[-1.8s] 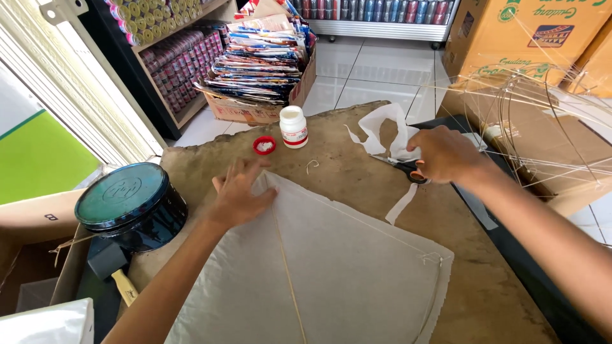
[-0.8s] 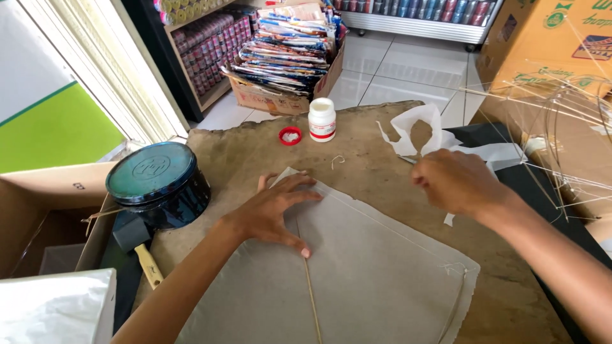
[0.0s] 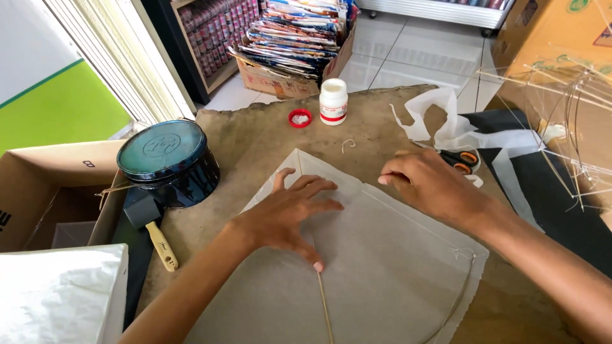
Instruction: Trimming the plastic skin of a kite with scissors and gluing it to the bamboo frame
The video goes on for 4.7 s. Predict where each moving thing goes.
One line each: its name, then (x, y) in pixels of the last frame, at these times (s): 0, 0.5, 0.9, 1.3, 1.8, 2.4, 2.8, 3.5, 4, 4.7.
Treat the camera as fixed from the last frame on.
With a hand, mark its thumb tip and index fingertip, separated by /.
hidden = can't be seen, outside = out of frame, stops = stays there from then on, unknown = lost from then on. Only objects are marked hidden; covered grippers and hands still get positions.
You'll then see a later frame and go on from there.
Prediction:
white plastic kite with bamboo frame: (335, 260) (341, 254) (339, 248) (344, 242) (333, 245) (335, 244) (344, 239) (343, 234) (324, 230) (331, 229)
left hand: (324, 277)/(344, 212) (328, 271)/(344, 208) (326, 265)/(344, 205) (332, 259)/(333, 204) (302, 206)/(294, 180) (316, 226)/(315, 190) (332, 230)/(324, 196) (330, 237)/(322, 186) (279, 194)/(278, 176) (340, 247)/(332, 206)
right hand: (385, 177)/(387, 188) (386, 172)/(380, 173) (389, 166)/(392, 168) (385, 174)/(392, 178) (385, 185)/(400, 188) (366, 190)/(355, 193) (355, 138)/(356, 128) (297, 130)/(310, 128) (300, 119)/(310, 125) (322, 113)/(310, 116)

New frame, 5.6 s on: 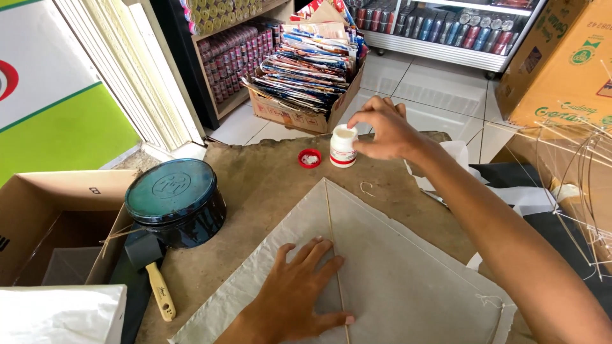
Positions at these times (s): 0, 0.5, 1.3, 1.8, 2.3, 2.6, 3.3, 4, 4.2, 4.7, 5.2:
white glue jar with red label: (343, 147) (343, 147) (343, 147) (343, 147) (341, 145) (345, 146) (348, 151) (356, 162) stops
right hand: (354, 146)/(348, 130) (353, 158)/(357, 125) (364, 142)/(344, 135) (365, 128)/(344, 131) (360, 148)/(345, 130) (351, 160)/(349, 132) (350, 160)/(348, 136) (355, 171)/(363, 153) (356, 172)/(363, 153) (354, 173)/(361, 154) (363, 173)/(361, 151)

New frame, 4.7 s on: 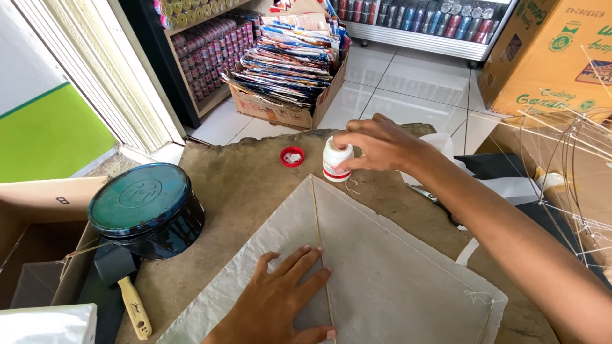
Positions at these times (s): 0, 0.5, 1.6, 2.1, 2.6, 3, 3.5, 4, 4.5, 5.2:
left hand: (334, 334)/(328, 274) (334, 335)/(330, 275) (335, 337)/(330, 273) (335, 337)/(331, 273) (337, 336)/(332, 274) (341, 335)/(335, 270) (340, 335)/(337, 271) (336, 336)/(337, 269) outside/(328, 273) (332, 327)/(330, 259)
right hand: (338, 171)/(344, 150) (347, 170)/(343, 148) (348, 170)/(342, 146) (349, 172)/(344, 144) (350, 163)/(345, 138) (334, 180)/(332, 154) (310, 210)/(303, 188) (308, 211)/(297, 195) (310, 210)/(299, 195) (314, 205)/(299, 194)

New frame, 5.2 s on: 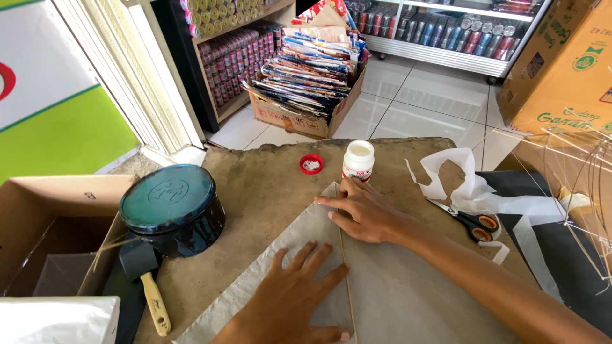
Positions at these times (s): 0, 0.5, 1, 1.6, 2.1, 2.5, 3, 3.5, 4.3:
white plastic kite with bamboo frame: (348, 284) (348, 298) stops
right hand: (331, 214)/(316, 201) (334, 217)/(317, 202) (340, 206)/(325, 187) (335, 207)/(323, 187) (334, 205)/(327, 177) (339, 205)/(327, 184) (336, 204)/(328, 175) (351, 201)/(332, 186) (344, 198)/(332, 173)

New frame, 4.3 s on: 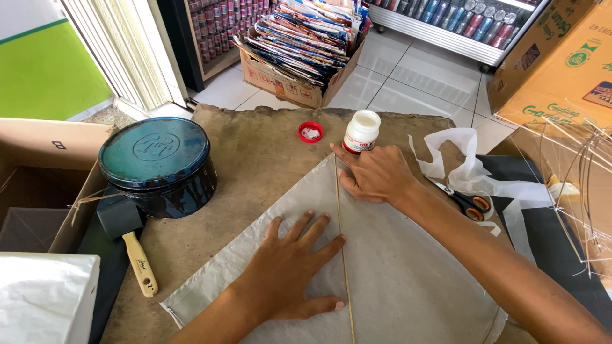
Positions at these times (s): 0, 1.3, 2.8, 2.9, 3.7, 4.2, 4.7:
white plastic kite with bamboo frame: (344, 268) (345, 269) (347, 265) (346, 264) (347, 264) (351, 264) (360, 267)
left hand: (344, 305)/(344, 238) (344, 306)/(341, 247) (345, 307)/(344, 247) (345, 307)/(343, 245) (343, 307)/(352, 244) (355, 315)/(354, 265) (357, 294)/(360, 275)
right hand: (344, 169)/(332, 142) (351, 171)/(333, 155) (335, 184)/(309, 178) (342, 179)/(319, 167) (347, 163)/(330, 155) (355, 186)/(341, 183) (355, 189)/(340, 181)

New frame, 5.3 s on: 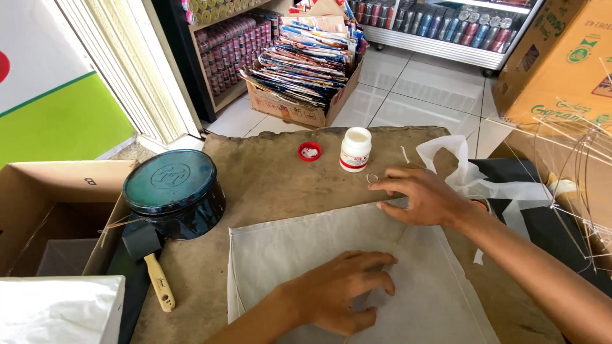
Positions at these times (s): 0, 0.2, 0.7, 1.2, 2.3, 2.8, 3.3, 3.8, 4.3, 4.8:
left hand: (370, 315)/(390, 296) (362, 298)/(372, 284) (310, 230)/(323, 226) (324, 222)/(324, 212) (363, 211)/(360, 206) (368, 213)/(365, 205) (369, 210)/(370, 205) (369, 212)/(371, 210) (371, 212)/(374, 210) (367, 212)/(365, 214)
right hand: (381, 205)/(370, 189) (389, 207)/(380, 193) (402, 203)/(392, 189) (402, 205)/(396, 196) (410, 204)/(397, 188) (418, 203)/(399, 193) (423, 203)/(405, 192) (430, 202)/(408, 188) (428, 201)/(403, 189) (425, 204)/(401, 189)

